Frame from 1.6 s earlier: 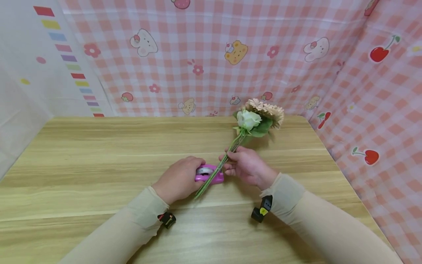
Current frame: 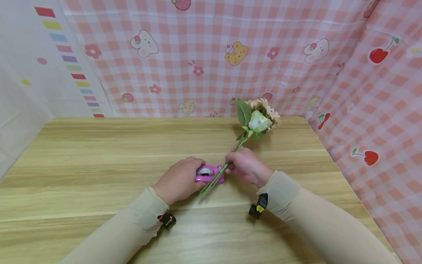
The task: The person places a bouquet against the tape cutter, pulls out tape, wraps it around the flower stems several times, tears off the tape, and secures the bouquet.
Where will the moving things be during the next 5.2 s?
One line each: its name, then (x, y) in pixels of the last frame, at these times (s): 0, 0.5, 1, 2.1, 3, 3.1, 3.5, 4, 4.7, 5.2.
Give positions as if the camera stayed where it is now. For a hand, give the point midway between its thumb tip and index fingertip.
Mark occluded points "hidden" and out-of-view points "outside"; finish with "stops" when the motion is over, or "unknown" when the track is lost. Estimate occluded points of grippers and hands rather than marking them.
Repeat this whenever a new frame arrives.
artificial flower bouquet: (249, 132) (252, 139) (252, 140) (254, 140) (258, 136) (257, 136) (257, 136) (254, 138) (250, 136) (253, 132)
right hand: (227, 157) (226, 155) (226, 157) (224, 162) (225, 161) (225, 161) (226, 160) (224, 160) (222, 157) (218, 158)

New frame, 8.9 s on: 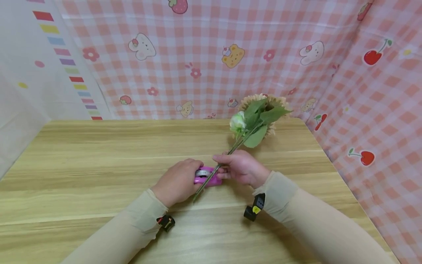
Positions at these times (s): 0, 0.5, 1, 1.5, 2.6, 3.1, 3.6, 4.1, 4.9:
right hand: (217, 158) (218, 159) (219, 160) (221, 159) stops

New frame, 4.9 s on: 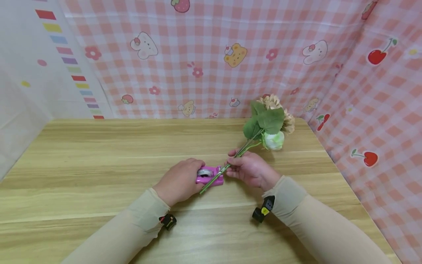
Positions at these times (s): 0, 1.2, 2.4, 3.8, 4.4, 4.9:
artificial flower bouquet: (257, 136) (258, 141) (266, 135) (267, 140) (262, 142) (262, 143)
right hand: (226, 157) (220, 165) (223, 161) (226, 162) (230, 161) (223, 164)

